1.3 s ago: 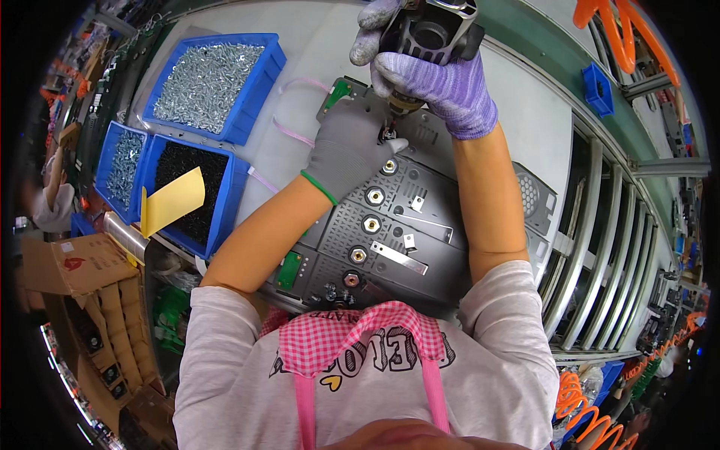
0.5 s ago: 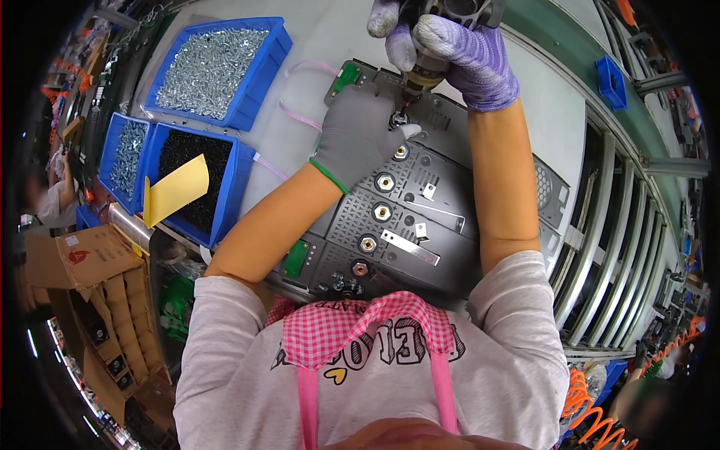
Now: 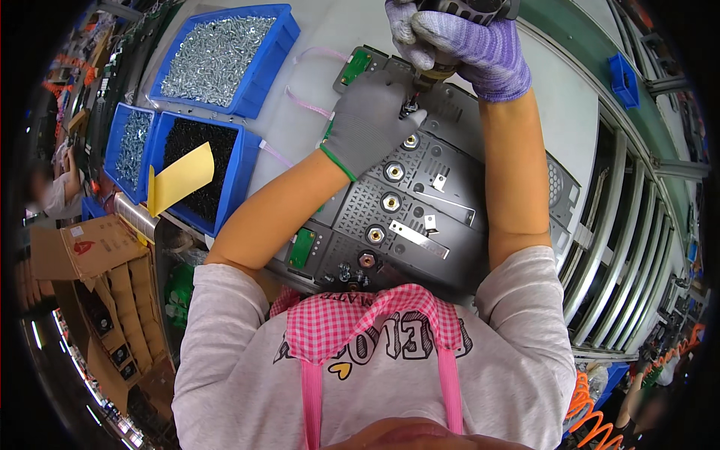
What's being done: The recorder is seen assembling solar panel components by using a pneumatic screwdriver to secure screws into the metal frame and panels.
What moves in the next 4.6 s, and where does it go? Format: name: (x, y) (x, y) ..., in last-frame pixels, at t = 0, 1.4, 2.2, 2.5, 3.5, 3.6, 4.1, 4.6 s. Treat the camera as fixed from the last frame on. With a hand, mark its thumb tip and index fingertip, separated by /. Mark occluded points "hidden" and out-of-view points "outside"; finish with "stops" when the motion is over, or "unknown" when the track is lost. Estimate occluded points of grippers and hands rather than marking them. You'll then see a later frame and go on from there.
pneumatic screwdriver: (452, 28) outside outside (446, 7) (449, 8) (444, 10) (448, 7) (450, 5)
silver screw: (411, 107) (400, 108) (404, 101) (404, 102) hidden hidden hidden (396, 104)
left hand: (419, 111)/(400, 99) (445, 69)/(409, 29) (417, 118)/(406, 91) (415, 115)/(409, 96) (454, 92)/(429, 49) (455, 92)/(426, 48) (434, 93)/(414, 55) (409, 111)/(395, 90)
right hand: (421, 23)/outside outside outside (398, 5)/outside outside outside outside outside

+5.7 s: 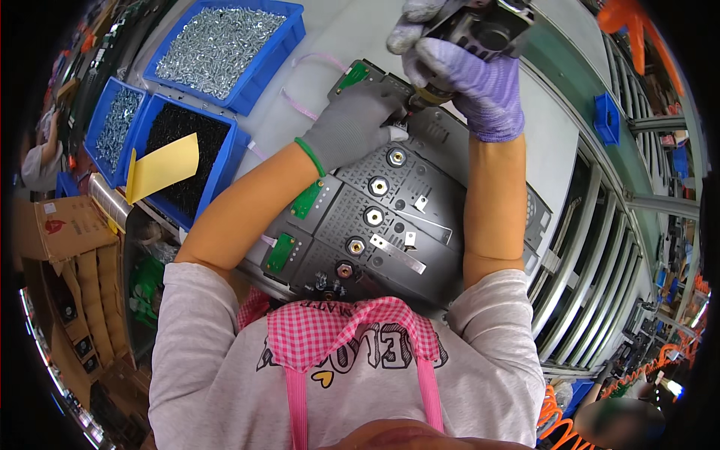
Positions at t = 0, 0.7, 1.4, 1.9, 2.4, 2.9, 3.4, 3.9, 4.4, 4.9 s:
pneumatic screwdriver: (467, 47) (467, 47) (447, 61) (587, 322) (510, 407) (513, 390) (574, 371) (600, 318) (563, 144) (539, 118)
long metal bracket: (426, 220) (426, 220) (426, 220) (426, 220) (426, 220) (426, 220) (416, 215) (388, 180) (400, 149) (403, 145)
silver screw: hidden hidden hidden hidden (372, 245) (382, 246) (432, 250) (438, 219) (406, 158) (401, 153)
left hand: (404, 133)/(397, 111) (405, 135)/(397, 118) (405, 130)/(402, 108) (314, 278)/(323, 274) (354, 276)/(353, 259) (371, 275)/(367, 260) (400, 214)/(406, 191) (386, 152)/(397, 141) (414, 121)/(426, 107) (409, 124)/(425, 109)
right hand: (427, 45)/(421, 11) (415, 50)/(413, 24) (426, 32)/outside (600, 352)/(655, 325) outside/(565, 449) (526, 441)/(560, 432) (572, 421)/(621, 402) (612, 347)/(655, 323) (580, 134)/(584, 84) (546, 91)/(544, 64)

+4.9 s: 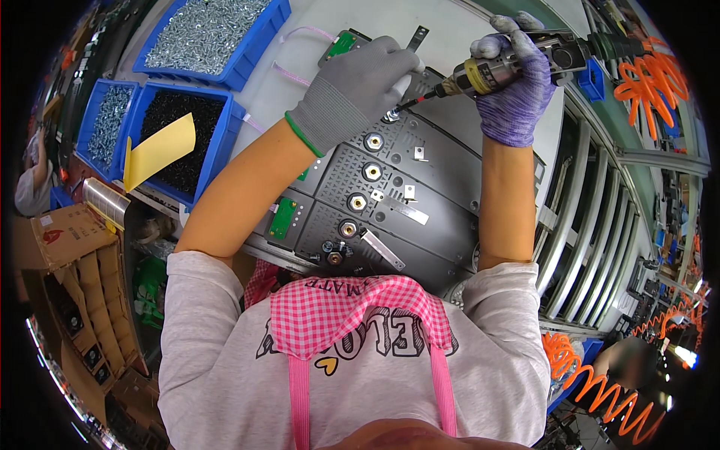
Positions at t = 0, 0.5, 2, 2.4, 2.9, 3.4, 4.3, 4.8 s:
pneumatic screwdriver: (521, 65) (497, 55) (478, 54) (478, 49) (524, 96) (551, 246) (518, 289) (562, 275)
silver screw: hidden hidden hidden hidden hidden hidden (363, 221) (391, 234)
left hand: (400, 80)/(414, 65) (399, 89)/(394, 79) (400, 96)/(396, 87) (402, 98)/(399, 86) (381, 112)/(386, 93) (325, 248)/(329, 236) (372, 233)/(363, 208) (391, 213)/(400, 179)
right hand: (524, 40)/(520, 18) (481, 25)/(491, 5) (455, 51)/(442, 19) (457, 55)/(439, 22) (559, 110)/(553, 41) (574, 314)/(616, 252) (541, 349)/(572, 312) (575, 334)/(612, 297)

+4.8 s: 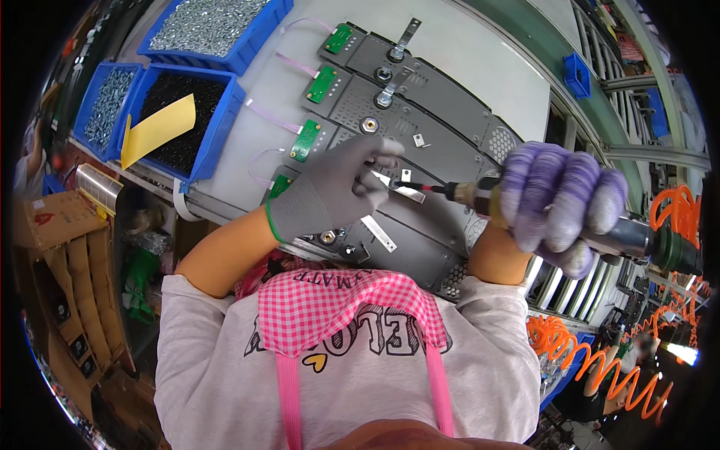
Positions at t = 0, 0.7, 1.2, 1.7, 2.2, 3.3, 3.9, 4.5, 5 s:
pneumatic screwdriver: (557, 216) (594, 181) (566, 141) (507, 99) (488, 87) (466, 69) (469, 70) (463, 69) (461, 57)
small metal angle bracket: (420, 141) (415, 145) (368, 123) (370, 125) (372, 126) (369, 126) (370, 125) (377, 124) (369, 126)
silver screw: (393, 183) (457, 140) (416, 128) (378, 111) (364, 118) (359, 113) (359, 112) (367, 111) (375, 111)
left hand: (386, 189)/(395, 157) (407, 138)/(411, 130) (363, 129)/(363, 122) (372, 131)/(372, 115) (372, 131)/(373, 111) stops
right hand: (577, 279)/(608, 227) (621, 243)/(649, 193) (596, 176)/(622, 124) (530, 106)/(538, 49) (509, 79)/(510, 40) (457, 72)/(453, 21) (474, 75)/(468, 20) (454, 79)/(446, 21) (442, 71)/(433, 24)

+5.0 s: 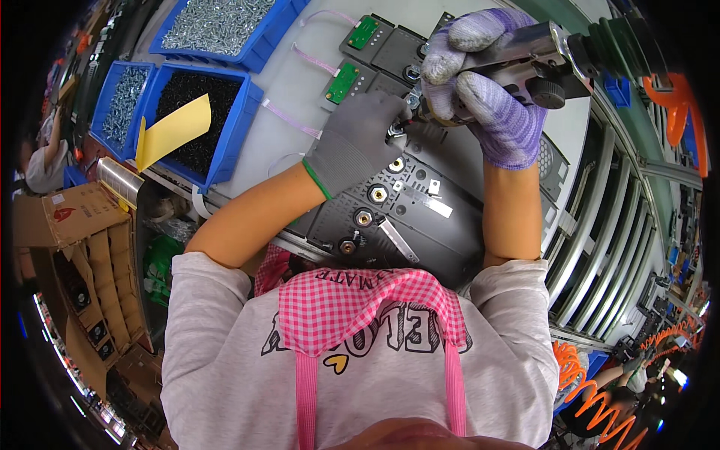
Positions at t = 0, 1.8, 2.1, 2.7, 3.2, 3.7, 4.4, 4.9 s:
pneumatic screwdriver: (501, 73) (483, 52) (481, 52) (564, 137) (583, 258) (556, 276) (577, 292) (611, 285)
long metal bracket: (425, 200) (425, 200) (425, 200) (425, 200) (425, 200) (425, 200) (425, 200) (414, 180)
silver screw: hidden hidden hidden hidden (353, 235) (381, 212) (397, 223) (451, 199)
left hand: (403, 134)/(404, 114) (404, 136)/(389, 121) (404, 134)/(386, 121) (339, 240)/(343, 222) (343, 244)/(345, 228) (388, 222)/(375, 200) (408, 207)/(400, 177) (387, 186)/(394, 175)
right hand: (476, 90)/(466, 27) (442, 79)/(418, 25) (444, 87)/(416, 38) (621, 182)/(641, 99) (597, 329)/(654, 269) (579, 355)/(622, 319) (577, 361)/(625, 337) (617, 356)/(661, 332)

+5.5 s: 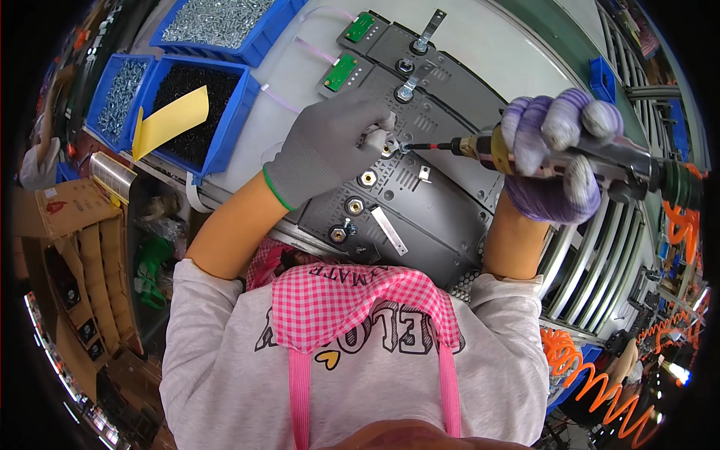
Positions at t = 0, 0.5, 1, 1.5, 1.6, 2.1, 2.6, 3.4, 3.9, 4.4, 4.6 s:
pneumatic screwdriver: (557, 157) (526, 122) (520, 115) (511, 111) (504, 109) (501, 120) (491, 136) (492, 133) (536, 165) (565, 269) (558, 283)
long metal bracket: (380, 137) (384, 136) (387, 133) (394, 132) (393, 132) (398, 133) (393, 140) stops
silver screw: (403, 147) (393, 145) (391, 148) hidden hidden hidden (385, 153) (381, 151) stops
left hand: (379, 131)/(383, 121) (385, 127)/(389, 119) (387, 126)/(391, 118) (396, 130)/(394, 122) (398, 134)/(394, 127) (400, 136)/(400, 125) (397, 143)/(399, 130) (391, 144)/(396, 133) (370, 180)/(370, 163) (363, 232)/(365, 215) (383, 228)/(382, 204)
right hand: (583, 189)/(603, 113) (549, 120)/(550, 64) (539, 108)/(536, 58) (518, 100)/(515, 50) (509, 101)/(508, 49) (447, 137)/(446, 94) (438, 188)/(434, 120) (427, 164)/(424, 139) (568, 236)/(591, 146) (573, 335)/(617, 302) (575, 354)/(616, 330)

